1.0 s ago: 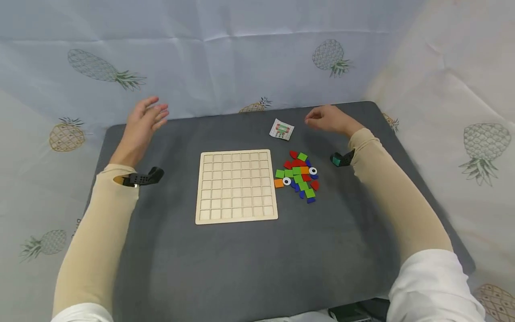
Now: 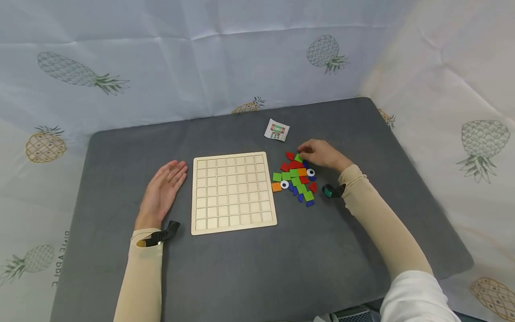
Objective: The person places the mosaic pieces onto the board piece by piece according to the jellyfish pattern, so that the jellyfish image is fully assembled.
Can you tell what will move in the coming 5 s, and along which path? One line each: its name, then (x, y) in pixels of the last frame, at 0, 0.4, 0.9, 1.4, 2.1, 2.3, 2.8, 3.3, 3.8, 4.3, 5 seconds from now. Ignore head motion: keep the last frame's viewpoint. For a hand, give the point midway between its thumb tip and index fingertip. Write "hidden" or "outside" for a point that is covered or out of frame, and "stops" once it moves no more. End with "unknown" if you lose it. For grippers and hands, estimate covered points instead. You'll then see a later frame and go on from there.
red quarter-circle piece: (290, 156) (290, 156) (290, 156) (290, 156) (289, 152) (285, 149) (267, 149) (256, 161) (254, 168) stops
left hand: (169, 164) (182, 170) (194, 176) (200, 185) (205, 189) (206, 187) (209, 190) unknown
right hand: (300, 153) (304, 156) (297, 157) (287, 157) (288, 152) (285, 149) (269, 148) (256, 158) (253, 165) (252, 167) (264, 153)

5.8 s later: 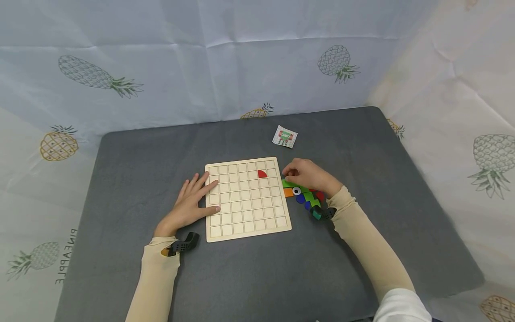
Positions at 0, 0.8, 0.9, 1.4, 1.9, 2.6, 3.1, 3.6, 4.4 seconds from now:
green square piece: (286, 183) (287, 183) (286, 183) (280, 166) (260, 161) (253, 166) (253, 174) stops
right hand: (284, 178) (286, 184) (286, 184) (282, 166) (260, 159) (251, 164) (251, 171) (251, 174) (283, 154)

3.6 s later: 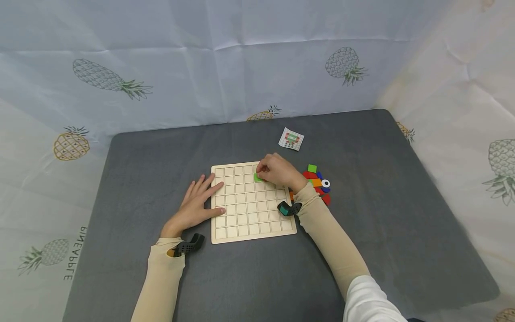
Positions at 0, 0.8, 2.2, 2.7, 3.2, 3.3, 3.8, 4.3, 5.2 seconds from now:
green square piece: (312, 168) hidden (305, 160) (287, 157) (262, 161) (259, 162) (250, 172) (248, 179) (248, 178)
right hand: (256, 176) (289, 156) (305, 161) (287, 156) (264, 160) (262, 161) (250, 170) (248, 176) (247, 175)

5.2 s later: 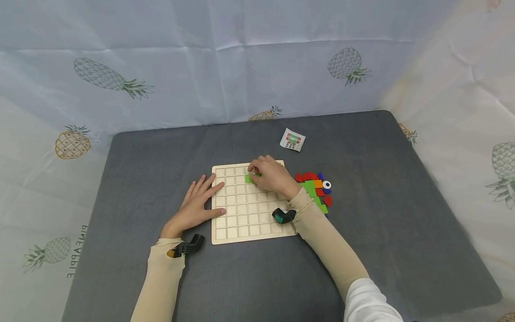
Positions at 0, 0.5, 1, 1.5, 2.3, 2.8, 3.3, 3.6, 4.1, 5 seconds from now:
green square piece: (301, 187) (301, 187) (301, 187) (301, 187) (301, 186) (300, 185) (293, 172) (285, 164) (273, 159) (257, 157)
right hand: (248, 175) (258, 167) (285, 174) (298, 182) (302, 187) (301, 187) (295, 172) (287, 164) (274, 158) (258, 154)

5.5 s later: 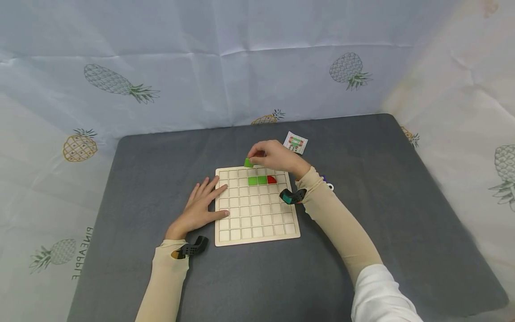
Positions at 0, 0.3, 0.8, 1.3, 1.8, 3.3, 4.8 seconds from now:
green square piece: (249, 163) (243, 168) (242, 174) (243, 180) stops
right hand: (248, 161) (241, 167) (240, 173) (240, 177) (239, 178) (248, 172) (309, 176)

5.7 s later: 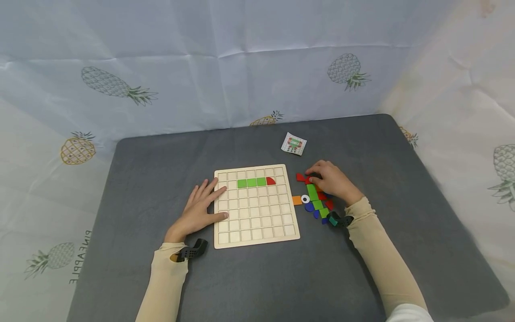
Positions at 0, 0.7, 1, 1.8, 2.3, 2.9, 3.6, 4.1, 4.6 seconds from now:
red quarter-circle piece: (308, 180) (309, 179) (306, 171) (261, 158) (239, 165) (231, 177) (232, 185) stops
right hand: (309, 178) (312, 180) (308, 171) (262, 158) (241, 165) (230, 177) (229, 184) (230, 184) (239, 175)

